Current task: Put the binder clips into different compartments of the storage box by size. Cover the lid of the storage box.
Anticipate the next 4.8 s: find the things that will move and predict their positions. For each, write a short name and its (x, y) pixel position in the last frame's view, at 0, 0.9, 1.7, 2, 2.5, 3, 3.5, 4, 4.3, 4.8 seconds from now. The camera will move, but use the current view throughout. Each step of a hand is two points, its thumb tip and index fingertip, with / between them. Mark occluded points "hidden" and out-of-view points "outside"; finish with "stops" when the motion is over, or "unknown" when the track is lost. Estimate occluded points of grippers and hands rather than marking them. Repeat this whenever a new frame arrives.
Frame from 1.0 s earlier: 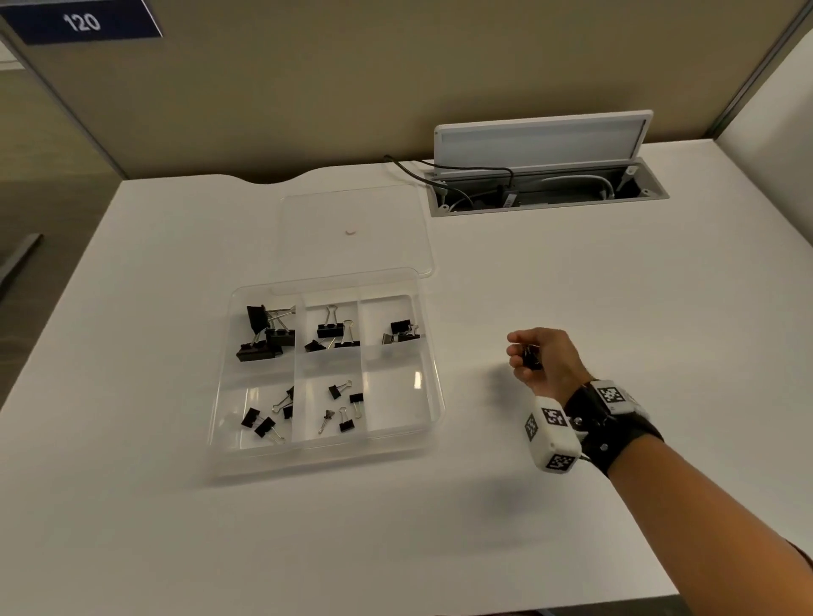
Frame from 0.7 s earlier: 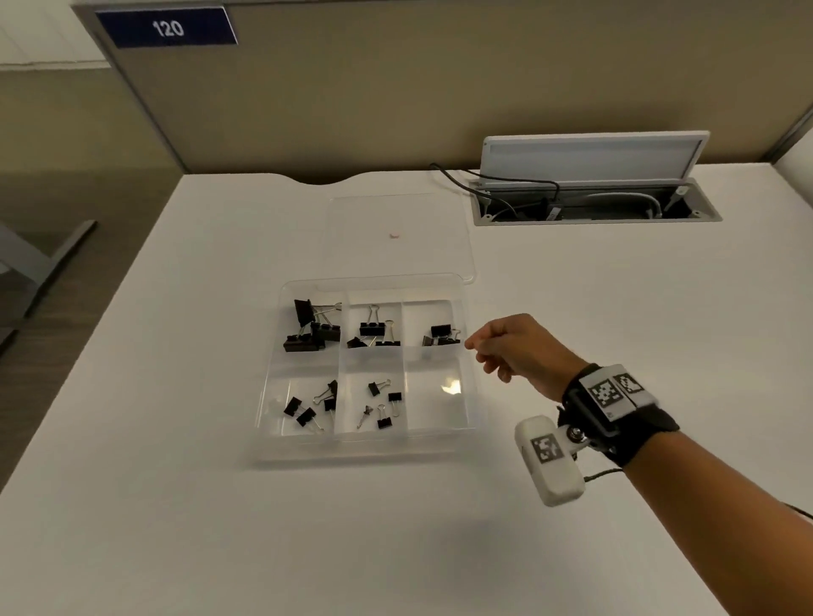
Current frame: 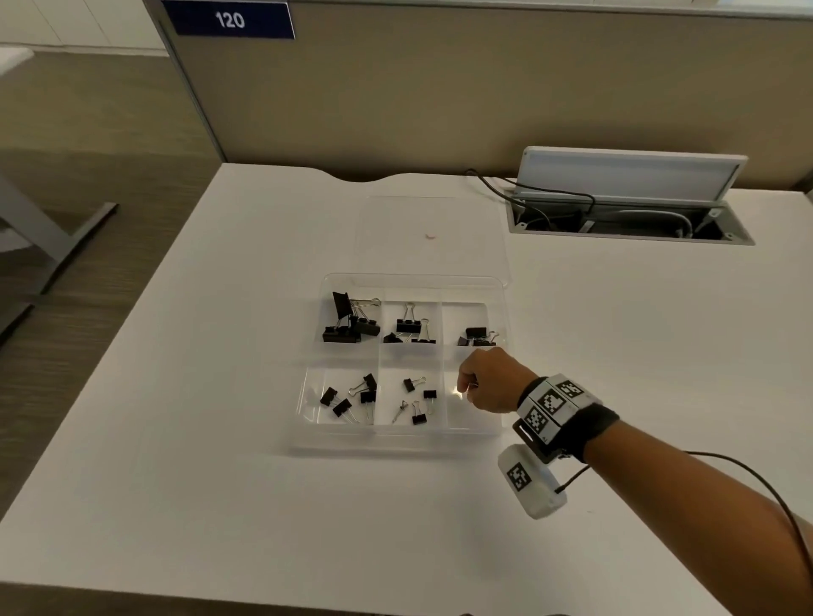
clear plastic lid with orange dot: (431, 240) (431, 240) (431, 240) (431, 240) (431, 240) (431, 192) (424, 178) (419, 313) (422, 331) (409, 345)

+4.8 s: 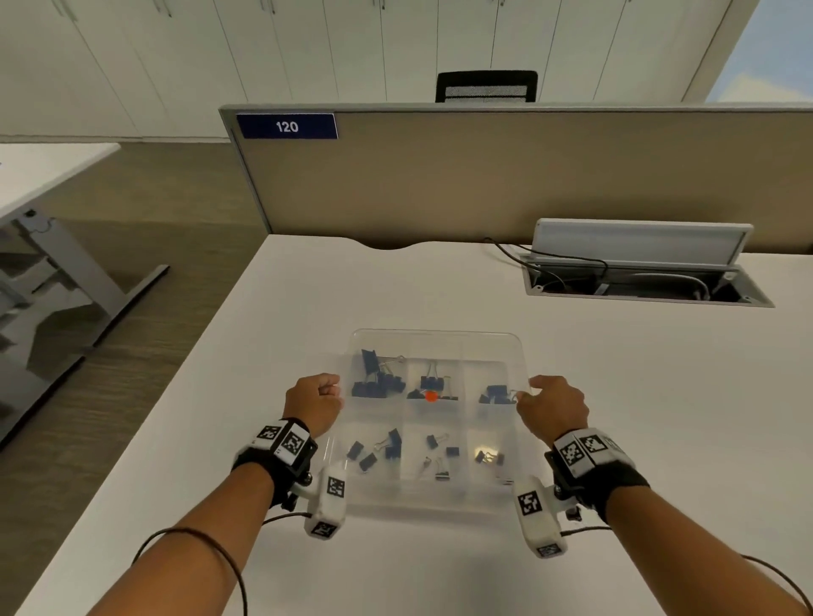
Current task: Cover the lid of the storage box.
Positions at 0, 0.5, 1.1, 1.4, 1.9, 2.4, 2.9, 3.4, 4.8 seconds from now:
clear plastic lid with orange dot: (432, 401) (448, 405) (458, 405) stops
left hand: (337, 399)/(338, 379) (354, 399)/(354, 380) (366, 401)/(363, 388) (361, 402)/(367, 376) (396, 477)/(377, 397) (395, 480)/(383, 400) (390, 422)/(391, 334) (390, 422)/(395, 336) (372, 477)/(383, 387)
right hand: (519, 393)/(530, 382) (539, 400)/(545, 385) (551, 404)/(551, 372) (555, 412)/(551, 396) (529, 483)/(554, 409) (545, 498)/(552, 412) (508, 417)/(524, 346) (510, 412)/(519, 336) (526, 491)/(520, 397)

